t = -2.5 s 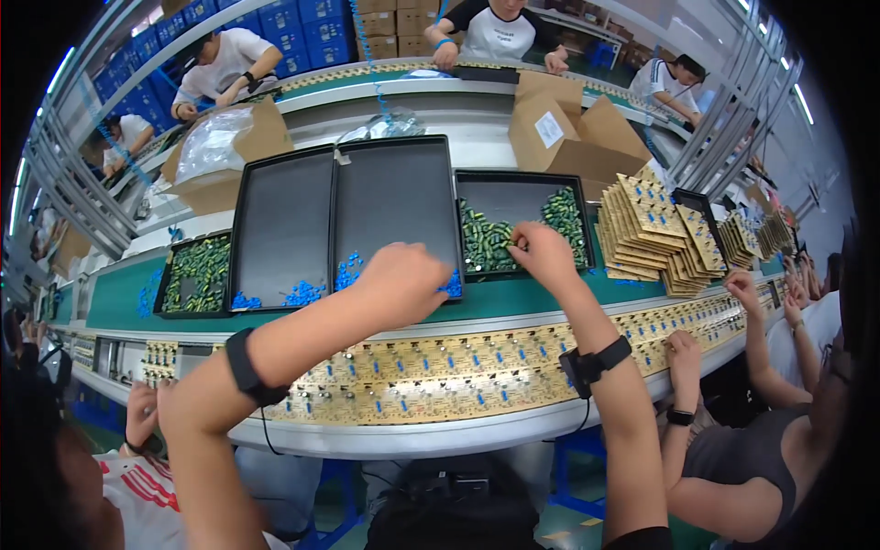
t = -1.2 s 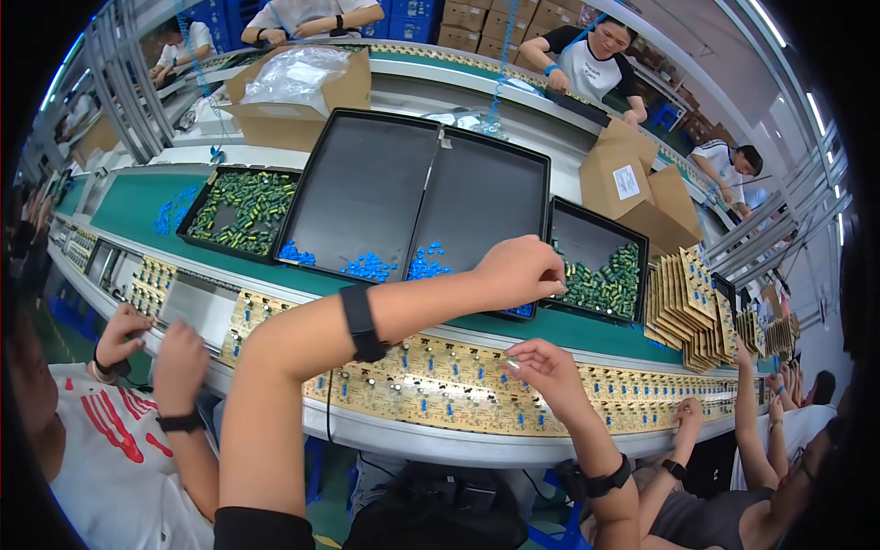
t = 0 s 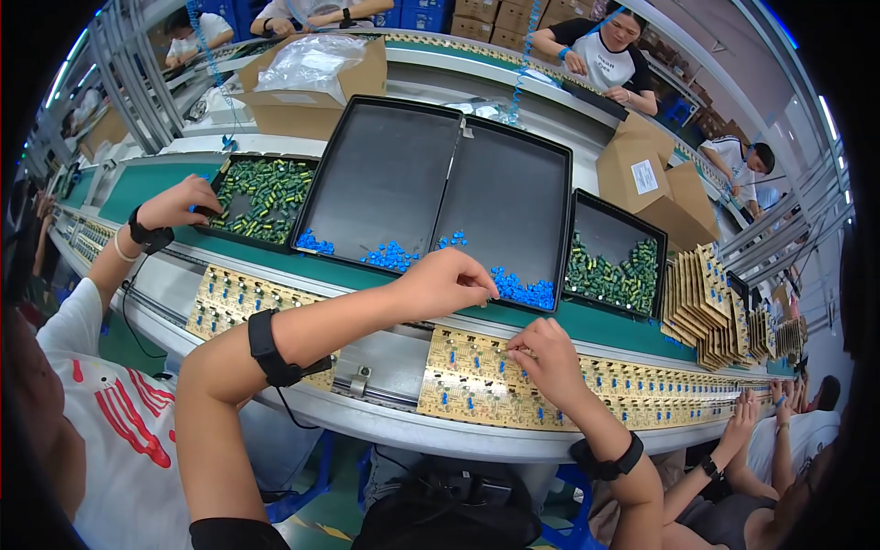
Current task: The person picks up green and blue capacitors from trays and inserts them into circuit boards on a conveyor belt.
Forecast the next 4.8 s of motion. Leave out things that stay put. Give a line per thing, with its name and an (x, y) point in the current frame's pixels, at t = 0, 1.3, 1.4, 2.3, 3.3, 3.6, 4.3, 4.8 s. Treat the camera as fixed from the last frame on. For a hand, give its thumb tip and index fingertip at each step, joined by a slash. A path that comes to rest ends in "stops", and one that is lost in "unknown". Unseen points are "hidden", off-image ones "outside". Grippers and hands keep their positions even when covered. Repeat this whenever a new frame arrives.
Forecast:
green capacitor: hidden (601, 272) (601, 272) (535, 357) (520, 355) hidden hidden hidden
green capacitor: hidden hidden hidden hidden hidden (494, 328) (471, 339) hidden
left hand: (485, 297)/(490, 298) (446, 335)/(444, 333) (445, 335)/(445, 333) (583, 277)/(586, 272) (532, 301)/(536, 293) (496, 323)/(501, 329) (468, 344)/(467, 339) (474, 351)/(473, 343)
right hand: (513, 355)/(515, 348) (602, 278)/(603, 274) (604, 280)/(602, 273) (534, 360)/(528, 351) (522, 359)/(526, 352) (555, 312)/(565, 308) (590, 287)/(599, 285) (597, 282)/(606, 279)

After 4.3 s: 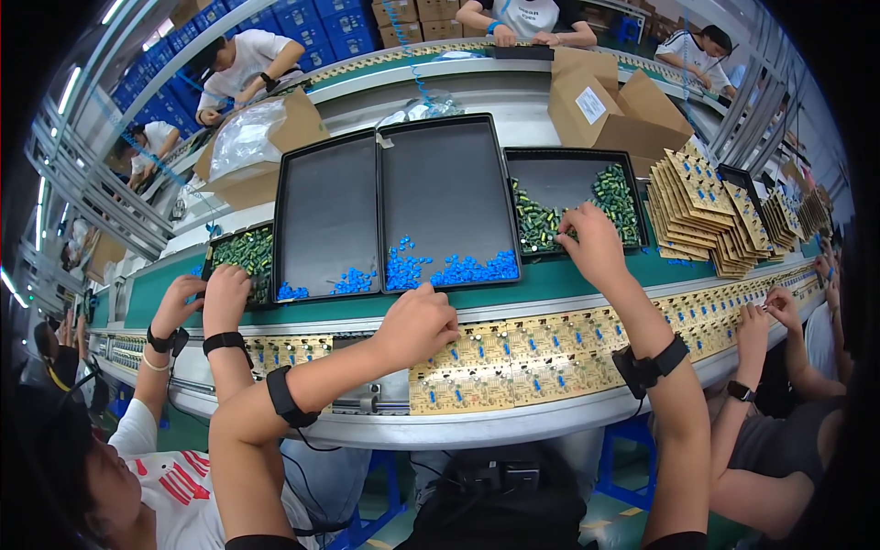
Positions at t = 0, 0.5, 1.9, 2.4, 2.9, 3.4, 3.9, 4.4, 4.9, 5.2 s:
green capacitor: (560, 235) (558, 226) (519, 372) hidden hidden hidden hidden hidden hidden hidden
green capacitor: hidden hidden hidden (488, 306) (453, 368) (454, 376) (451, 379) (447, 376) hidden hidden
green capacitor: hidden hidden hidden hidden hidden (553, 228) (548, 232) (527, 240) (523, 310) (521, 354)
left hand: (452, 337)/(448, 333) (458, 342)/(455, 335) (546, 237)/(547, 229) (484, 300)/(491, 304) (448, 372)/(457, 364) (446, 378)/(457, 376) (444, 382)/(453, 378) (441, 377)/(451, 373) (456, 379)/(461, 370) (534, 249)/(537, 247)
right hand: (562, 239)/(570, 233) (563, 232)/(570, 225) (522, 377)/(525, 372) (526, 331)/(533, 318) (543, 238)/(555, 227) (555, 236)/(558, 227) (546, 239)/(551, 229) (532, 249)/(534, 239) (523, 315)/(521, 305) (522, 358)/(514, 345)

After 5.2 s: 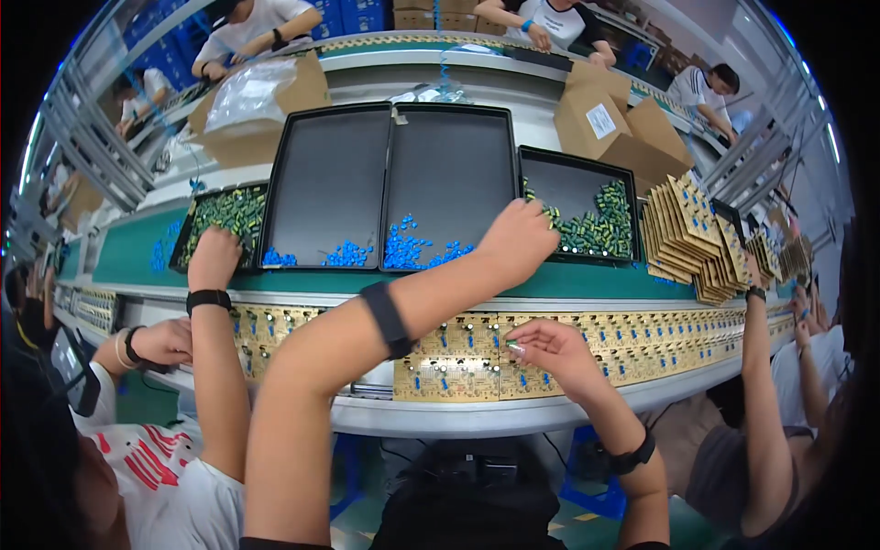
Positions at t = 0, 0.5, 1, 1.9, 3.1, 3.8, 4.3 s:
green capacitor: (516, 348) (492, 366) (484, 364) (403, 369) (376, 358) hidden hidden
green capacitor: hidden hidden hidden (533, 251) (485, 259) (392, 274) hidden
left hand: (536, 247)/(540, 245) (551, 245)/(555, 240) (559, 239)/(555, 231) (533, 262)/(528, 252) (485, 265)/(480, 255) (383, 272)/(397, 266) (344, 319)/(344, 318)
right hand: (516, 352)/(509, 338) (499, 376)/(491, 365) (494, 373)/(487, 360) (409, 371)/(404, 362) (385, 362)/(373, 347) (439, 317)/(436, 294) (577, 251)/(585, 240)

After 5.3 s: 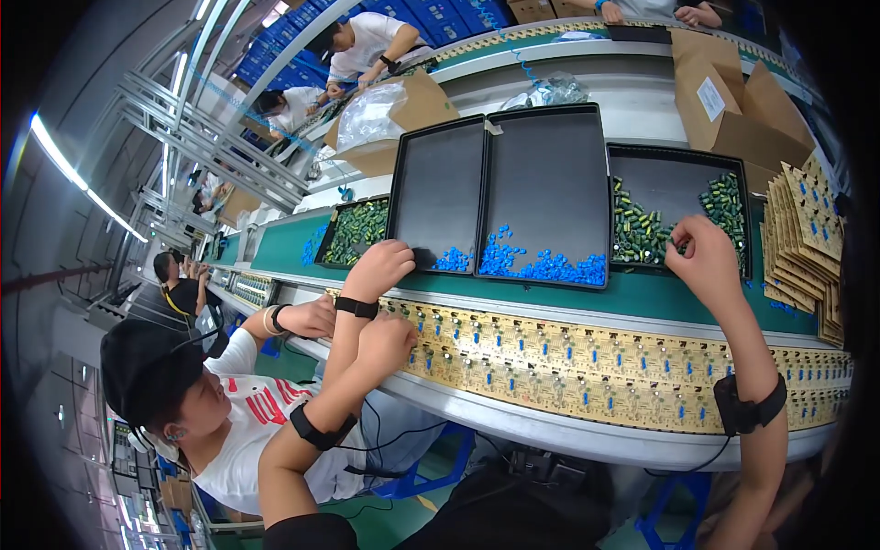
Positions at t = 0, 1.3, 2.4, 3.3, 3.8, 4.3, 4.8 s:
green capacitor: (674, 246) (663, 303) (636, 331) (643, 340) (634, 355) (635, 342) (648, 336)
left hand: (412, 340)/(409, 340) (449, 355)/(449, 355) (381, 301)/(381, 296) (386, 276)/(386, 269) (544, 339)/(550, 334) (537, 396)/(541, 391) (556, 393)/(556, 388)
right hand: (675, 248)/(682, 244) (659, 310)/(666, 302) (631, 338)/(636, 332) (641, 348)/(642, 338) (635, 358)/(630, 344) (636, 353)/(635, 338) (645, 346)/(644, 330)

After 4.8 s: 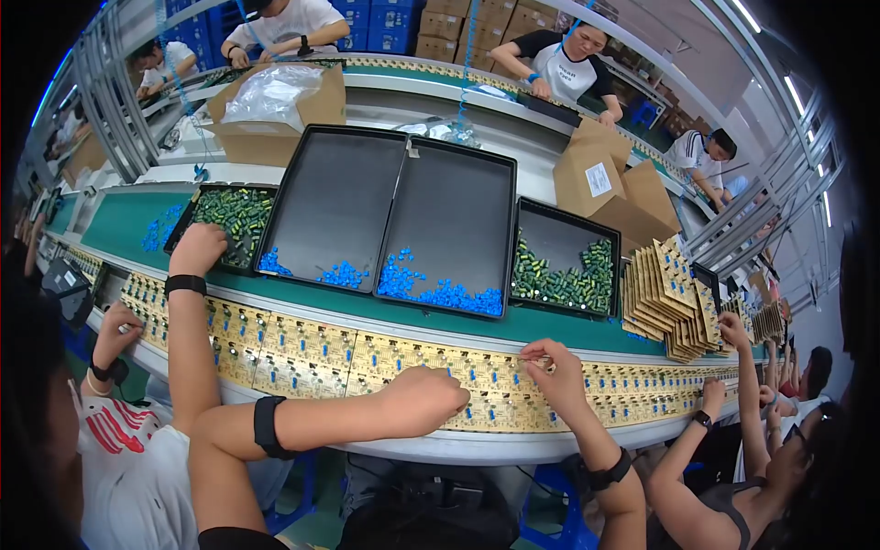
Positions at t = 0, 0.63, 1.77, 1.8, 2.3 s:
green capacitor: hidden hidden (536, 275) (536, 275) (541, 321)
left hand: (453, 414)/(452, 409) (463, 390)/(465, 386) (485, 359)/(482, 355) (486, 360)/(482, 355) (476, 370)/(482, 363)
right hand: (526, 367)/(526, 354) (519, 367)/(517, 357) (532, 281)/(541, 276) (533, 280)/(541, 276) (542, 320)/(547, 317)

